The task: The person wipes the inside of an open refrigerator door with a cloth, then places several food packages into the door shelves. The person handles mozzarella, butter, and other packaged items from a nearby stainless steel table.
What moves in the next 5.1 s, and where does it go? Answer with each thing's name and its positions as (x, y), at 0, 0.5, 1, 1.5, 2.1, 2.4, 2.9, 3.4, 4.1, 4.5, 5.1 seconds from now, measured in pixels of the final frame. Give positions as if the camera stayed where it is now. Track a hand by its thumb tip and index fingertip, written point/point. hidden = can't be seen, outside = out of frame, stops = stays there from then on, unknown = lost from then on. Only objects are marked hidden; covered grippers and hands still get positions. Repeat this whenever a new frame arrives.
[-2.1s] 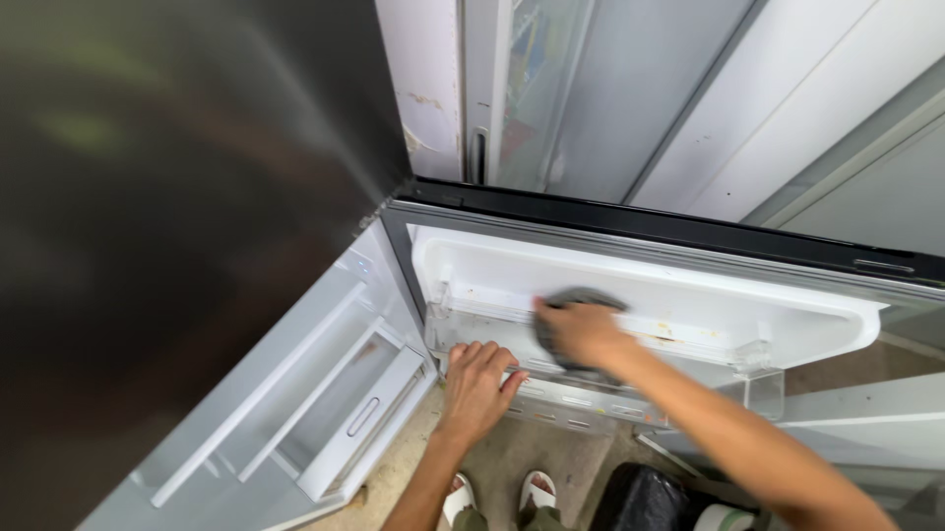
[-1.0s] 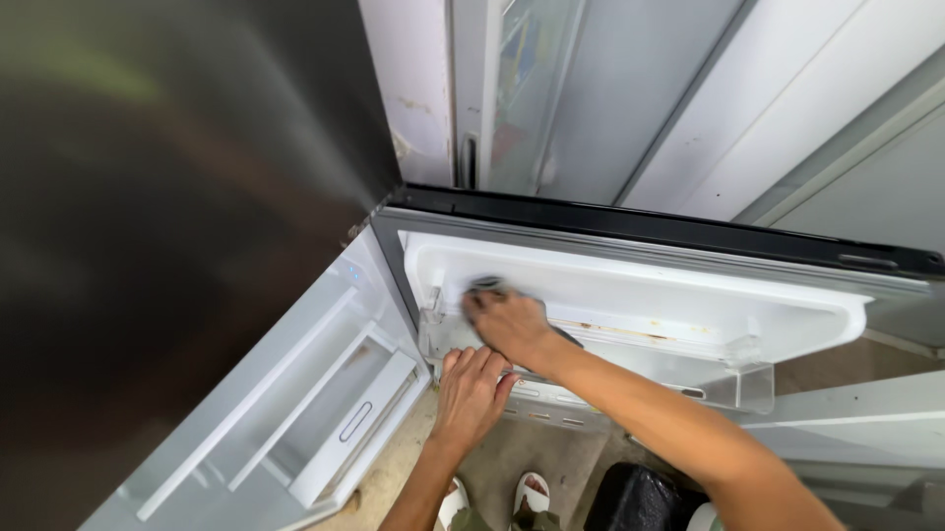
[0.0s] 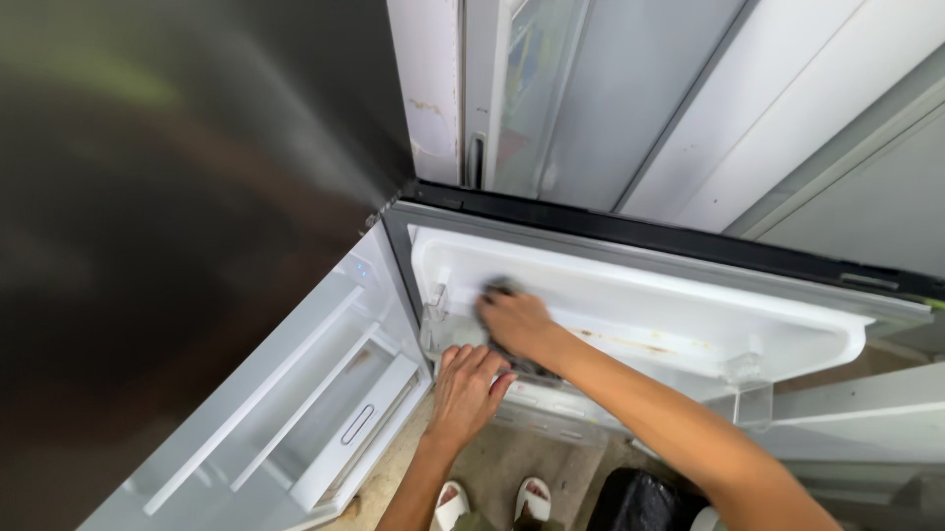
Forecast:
grey cleaning cloth: (505, 310) (537, 313) (672, 364) (553, 343) (618, 385) (618, 385) (603, 409) (560, 420) (511, 416) (510, 412) (457, 422)
refrigerator door with clear shelves: (620, 322) (611, 317) (590, 313) (564, 327) (564, 327) (564, 327) (532, 367) (519, 389) (501, 394) (501, 401) (511, 402)
left hand: (511, 374)/(503, 369) (515, 373)/(507, 367) (518, 369)/(507, 362) (567, 367)/(548, 329) (545, 322)/(540, 330) (570, 370)/(557, 361) (571, 308)/(546, 286) (508, 336)/(511, 306) (513, 350)/(508, 315) (512, 357)/(508, 322) (513, 352)/(506, 312)
right hand: (502, 323)/(496, 312) (509, 330)/(493, 313) (654, 375)/(660, 351) (556, 344)/(554, 327) (739, 409)/(764, 394) (575, 395)/(572, 379) (593, 422)/(639, 406) (558, 424)/(593, 412) (521, 396)/(549, 383) (544, 397)/(579, 393) (438, 422)/(445, 408)

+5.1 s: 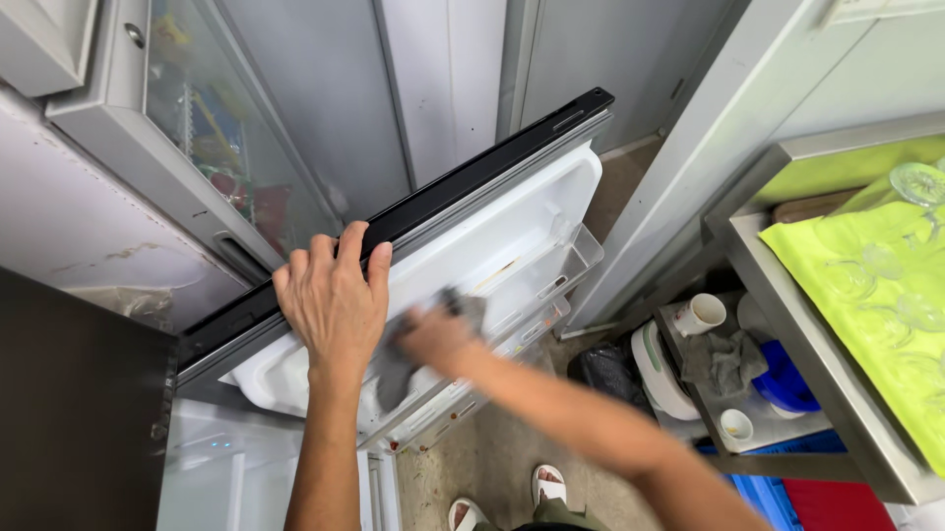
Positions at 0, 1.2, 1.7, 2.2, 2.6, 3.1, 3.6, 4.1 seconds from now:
grey cleaning cloth: (421, 339) (512, 229) (591, 211) (610, 280) (599, 287) (604, 285) (597, 296) (465, 297)
refrigerator door with clear shelves: (436, 288) (445, 243) (450, 242) (428, 258) (412, 267) (420, 263) (422, 254) (396, 247)
left hand: (389, 242)/(360, 218) (353, 355)/(354, 356) (358, 357)/(353, 355) (259, 368)/(309, 367) (300, 371)/(309, 373) (310, 383)/(296, 366) (307, 367)/(299, 358) (364, 328)/(370, 321)
right hand: (406, 351)/(405, 338) (542, 226)/(523, 209) (640, 194)/(636, 181) (616, 208)/(576, 244) (573, 229)/(565, 245) (589, 245)/(577, 223) (605, 257)/(591, 229) (470, 271)/(470, 259)

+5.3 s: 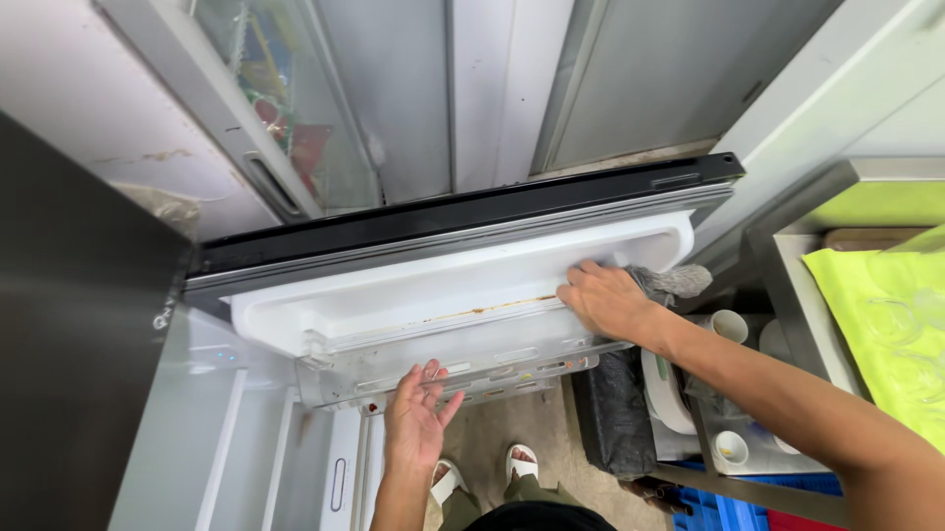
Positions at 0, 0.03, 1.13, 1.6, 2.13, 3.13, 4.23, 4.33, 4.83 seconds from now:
grey cleaning cloth: (657, 285) (658, 286) (597, 312) (578, 298) (587, 317) (509, 286) (365, 329) (395, 326) (577, 305)
refrigerator door with clear shelves: (465, 292) (463, 293) (462, 294) (466, 296) (478, 303) (482, 284) (478, 279) (477, 284) (455, 255)
left hand: (416, 372)/(423, 369) (416, 372)/(422, 370) (415, 375)/(421, 371) (415, 376)/(422, 373) (407, 378)/(412, 378) (420, 364)/(421, 364) (411, 365)/(410, 358) (412, 367)/(406, 365) (413, 343)/(413, 342)
right hand: (579, 308)/(568, 295) (576, 304)/(566, 292) (580, 301)/(572, 295) (525, 301)/(514, 291) (540, 319)/(526, 312) (459, 315)/(449, 309) (330, 351)/(310, 339) (370, 345)/(349, 342) (566, 274)/(546, 262)

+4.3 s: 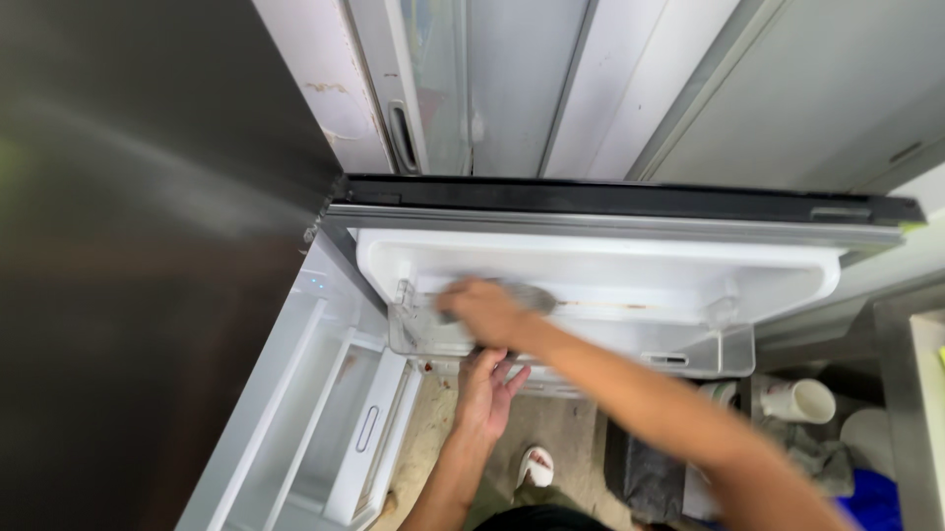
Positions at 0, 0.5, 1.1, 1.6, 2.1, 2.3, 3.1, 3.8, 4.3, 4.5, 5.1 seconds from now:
grey cleaning cloth: (499, 304) (689, 352) (671, 348) (672, 348) (526, 332) (632, 306) (604, 325) (673, 342) (620, 330) (544, 294) (725, 336)
refrigerator door with clear shelves: (588, 295) (575, 261) (585, 243) (584, 238) (600, 234) (606, 240) (640, 237) (634, 249) (658, 258) (662, 255) (651, 248)
left hand: (500, 347)/(494, 344) (508, 326)/(506, 325) (509, 362)/(506, 350) (506, 352)/(499, 353) (513, 348)/(506, 347) stops
right hand: (471, 313)/(455, 303) (689, 317)/(671, 299) (648, 332)/(648, 324) (638, 324)/(631, 321) (542, 322)/(539, 308) (609, 312)/(608, 291) (590, 317)/(587, 300) (621, 334)/(625, 332) (595, 313)/(562, 293) (505, 295)/(482, 281) (720, 312)/(693, 314)

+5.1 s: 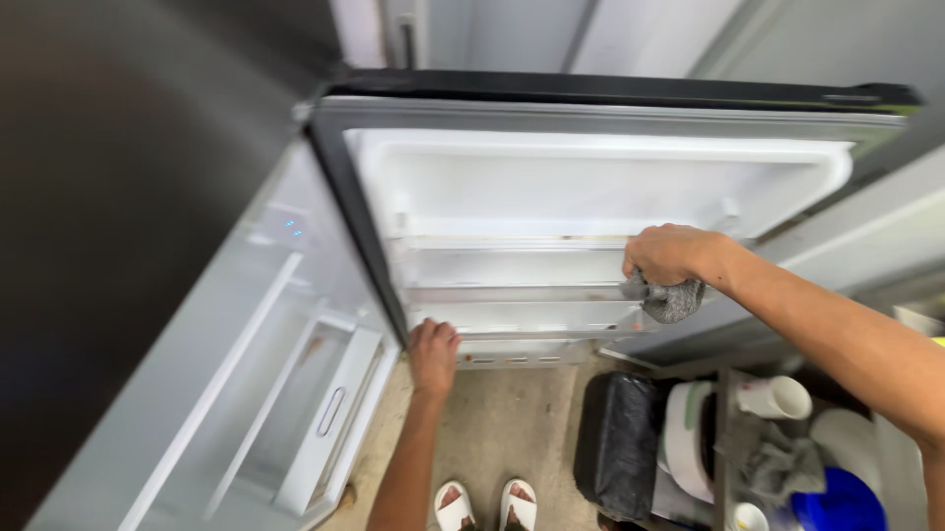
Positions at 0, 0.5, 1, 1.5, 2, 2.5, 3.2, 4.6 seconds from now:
grey cleaning cloth: (664, 295) (810, 404) (616, 265) (638, 280) (647, 281) (621, 274) stops
left hand: (459, 340)/(453, 336) (477, 344)/(474, 335) (555, 304)/(546, 294) (557, 307)/(546, 304) (559, 310)/(548, 304) stops
right hand: (658, 272)/(632, 278) (784, 358)/(722, 331) (610, 289)/(573, 292) (630, 297)/(602, 290) (633, 299)/(591, 293) (632, 311)/(605, 275) (623, 312)/(596, 271) (621, 314)/(598, 269)

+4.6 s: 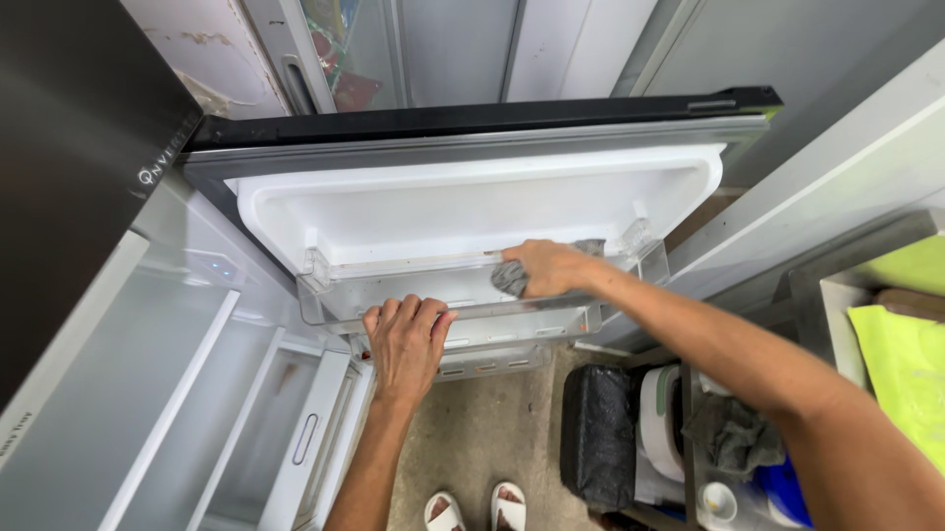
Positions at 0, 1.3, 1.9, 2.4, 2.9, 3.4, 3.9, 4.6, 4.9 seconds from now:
grey cleaning cloth: (529, 271) (531, 269) (529, 271) (558, 268) (539, 439) (490, 438) (537, 398) (577, 424) (598, 381)
refrigerator door with clear shelves: (480, 236) (487, 233) (511, 234) (449, 177) stops
left hand: (453, 315)/(442, 312) (454, 315)/(443, 311) (412, 323)/(395, 309) (394, 317)/(323, 286) (418, 415)/(407, 386) (486, 445)/(486, 423) (518, 345)/(519, 344) (552, 268)/(548, 263) (542, 281)/(538, 279)
right hand: (523, 311)/(504, 267) (522, 315)/(500, 272) (502, 276)/(498, 264) (535, 275)/(537, 273) (544, 412)/(533, 392) (493, 428)/(500, 421) (538, 400)/(526, 392) (573, 422)/(569, 418) (606, 374)/(595, 372)

